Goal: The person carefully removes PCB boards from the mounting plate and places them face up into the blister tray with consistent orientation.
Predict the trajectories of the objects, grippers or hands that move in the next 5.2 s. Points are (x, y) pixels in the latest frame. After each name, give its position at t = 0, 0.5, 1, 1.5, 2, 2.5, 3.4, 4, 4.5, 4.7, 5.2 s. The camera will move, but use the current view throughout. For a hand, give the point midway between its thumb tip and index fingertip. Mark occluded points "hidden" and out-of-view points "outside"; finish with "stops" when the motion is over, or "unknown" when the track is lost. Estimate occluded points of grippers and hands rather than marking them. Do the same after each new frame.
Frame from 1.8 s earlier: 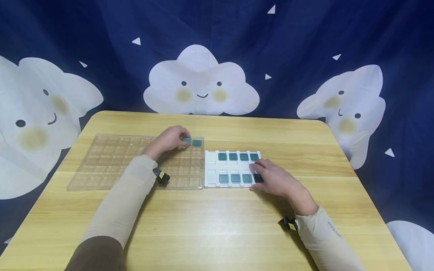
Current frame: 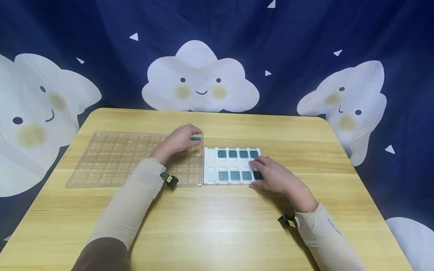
small green PCB board: (222, 154) (222, 154) (222, 154) (222, 154) (222, 154) (222, 153) (222, 154) (220, 151) (216, 147) (214, 147) (205, 145)
left hand: (200, 138) (211, 141) (220, 143) (224, 148) (225, 151) (224, 154) (224, 154) (222, 151) (218, 148) (216, 148) (206, 146)

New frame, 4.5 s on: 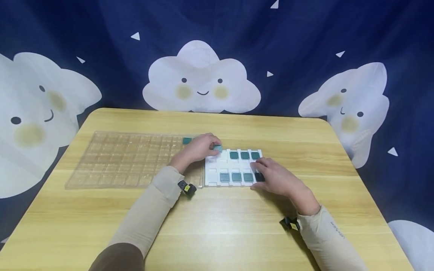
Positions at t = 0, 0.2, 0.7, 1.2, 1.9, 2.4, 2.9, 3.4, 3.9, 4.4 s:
small green PCB board: (218, 148) (215, 148) (206, 146) (200, 147) (197, 148) (197, 146) (196, 146) (196, 148) stops
left hand: (219, 149) (217, 149) (207, 147) (201, 148) (198, 149) (197, 146) (197, 147) (196, 149) stops

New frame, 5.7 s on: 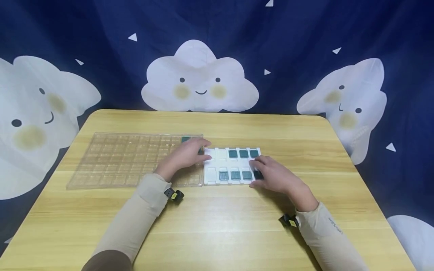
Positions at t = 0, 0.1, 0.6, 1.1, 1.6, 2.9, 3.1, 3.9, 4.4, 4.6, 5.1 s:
small green PCB board: (224, 175) (224, 175) (224, 175) (224, 175) (224, 175) (225, 176) (224, 175) (224, 175) (221, 171) (219, 168) (213, 160)
left hand: (209, 151) (212, 153) (221, 164) (225, 170) (226, 174) (226, 178) (226, 178) (226, 178) (224, 173) (222, 170) (216, 163)

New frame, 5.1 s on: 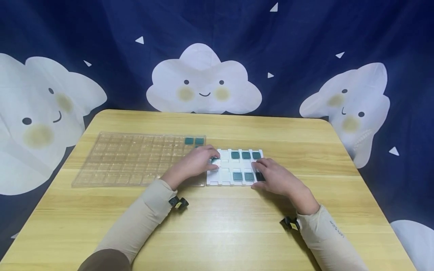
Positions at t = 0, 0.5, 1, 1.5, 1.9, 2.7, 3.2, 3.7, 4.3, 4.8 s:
small green PCB board: (215, 161) (209, 154) (200, 148) (196, 145) (192, 144) (189, 147) stops
left hand: (218, 163) (210, 155) (202, 149) (197, 145) (193, 144) (190, 147) stops

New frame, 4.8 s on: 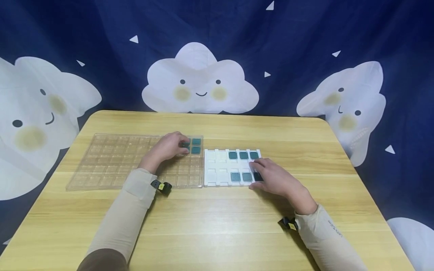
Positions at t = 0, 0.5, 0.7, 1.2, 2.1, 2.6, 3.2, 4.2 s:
left hand: (187, 147) (194, 145) (198, 145) (208, 146) (224, 147) (232, 146) (236, 150) (234, 154)

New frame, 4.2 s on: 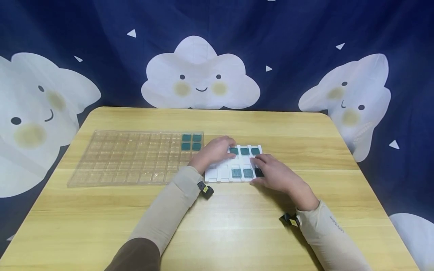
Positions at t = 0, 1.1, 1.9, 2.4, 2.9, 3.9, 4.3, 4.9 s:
small green PCB board: (234, 151) (234, 151) (232, 149) (224, 148) (216, 148) (201, 147) (197, 147) (194, 151)
left hand: (235, 151) (236, 151) (235, 149) (226, 148) (217, 149) (203, 148) (198, 147) (196, 151)

